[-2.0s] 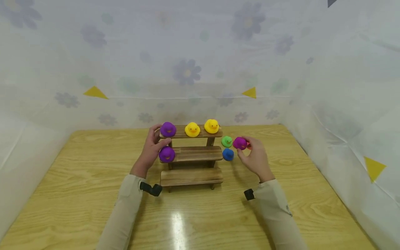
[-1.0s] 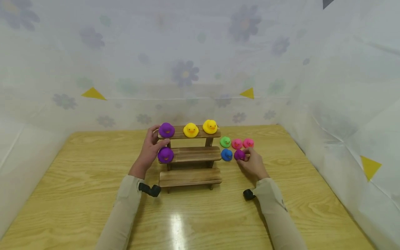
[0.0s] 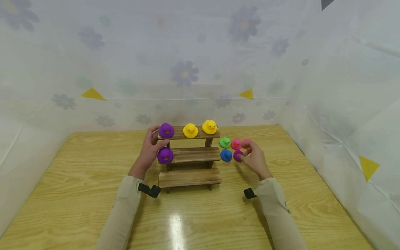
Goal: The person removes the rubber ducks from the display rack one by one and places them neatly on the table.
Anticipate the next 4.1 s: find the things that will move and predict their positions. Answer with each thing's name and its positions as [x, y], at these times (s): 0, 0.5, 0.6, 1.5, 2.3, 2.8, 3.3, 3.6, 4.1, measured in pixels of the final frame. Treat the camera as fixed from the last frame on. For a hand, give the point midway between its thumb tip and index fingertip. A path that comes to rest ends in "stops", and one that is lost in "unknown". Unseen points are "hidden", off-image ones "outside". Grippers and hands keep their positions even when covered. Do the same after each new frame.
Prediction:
right hand: [242, 151] [234, 148] [232, 147] [206, 152] [178, 156] [169, 156] [167, 156] [168, 156] [172, 155]

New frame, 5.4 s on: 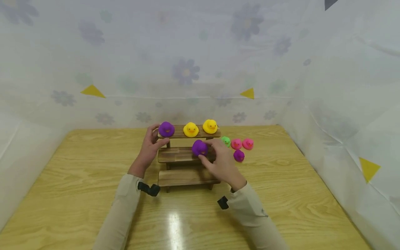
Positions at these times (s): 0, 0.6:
purple rubber duck: [199, 148] [227, 139]
right hand: [203, 150] [230, 142]

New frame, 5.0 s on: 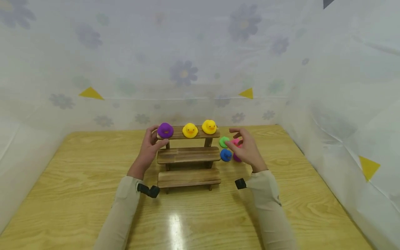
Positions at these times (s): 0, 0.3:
right hand: [229, 136] [221, 132]

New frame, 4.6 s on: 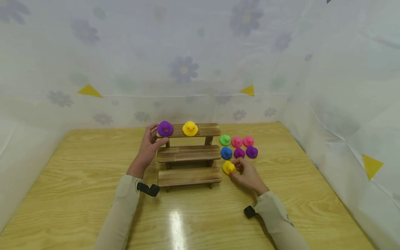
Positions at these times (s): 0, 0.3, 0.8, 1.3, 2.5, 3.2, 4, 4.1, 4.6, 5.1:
yellow rubber duck: [190, 128] [190, 128] [190, 128] [190, 128] [190, 128] [190, 128] [190, 129] [190, 129] [198, 127] [210, 129]
right hand: [232, 170] [232, 170] [235, 170] [239, 160] [220, 140] [203, 130] [193, 129] [193, 130] [200, 129] [212, 131]

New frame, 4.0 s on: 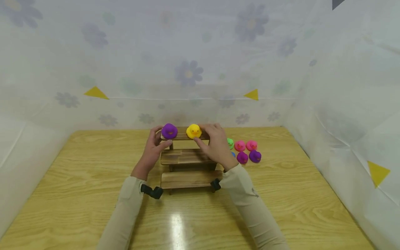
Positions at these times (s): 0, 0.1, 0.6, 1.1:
yellow rubber duck: [194, 131] [194, 131] [201, 130] [213, 131]
right hand: [197, 132] [197, 132] [204, 132] [216, 133]

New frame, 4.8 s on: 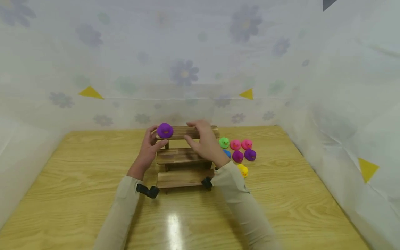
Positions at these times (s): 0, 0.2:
right hand: [188, 130] [178, 131]

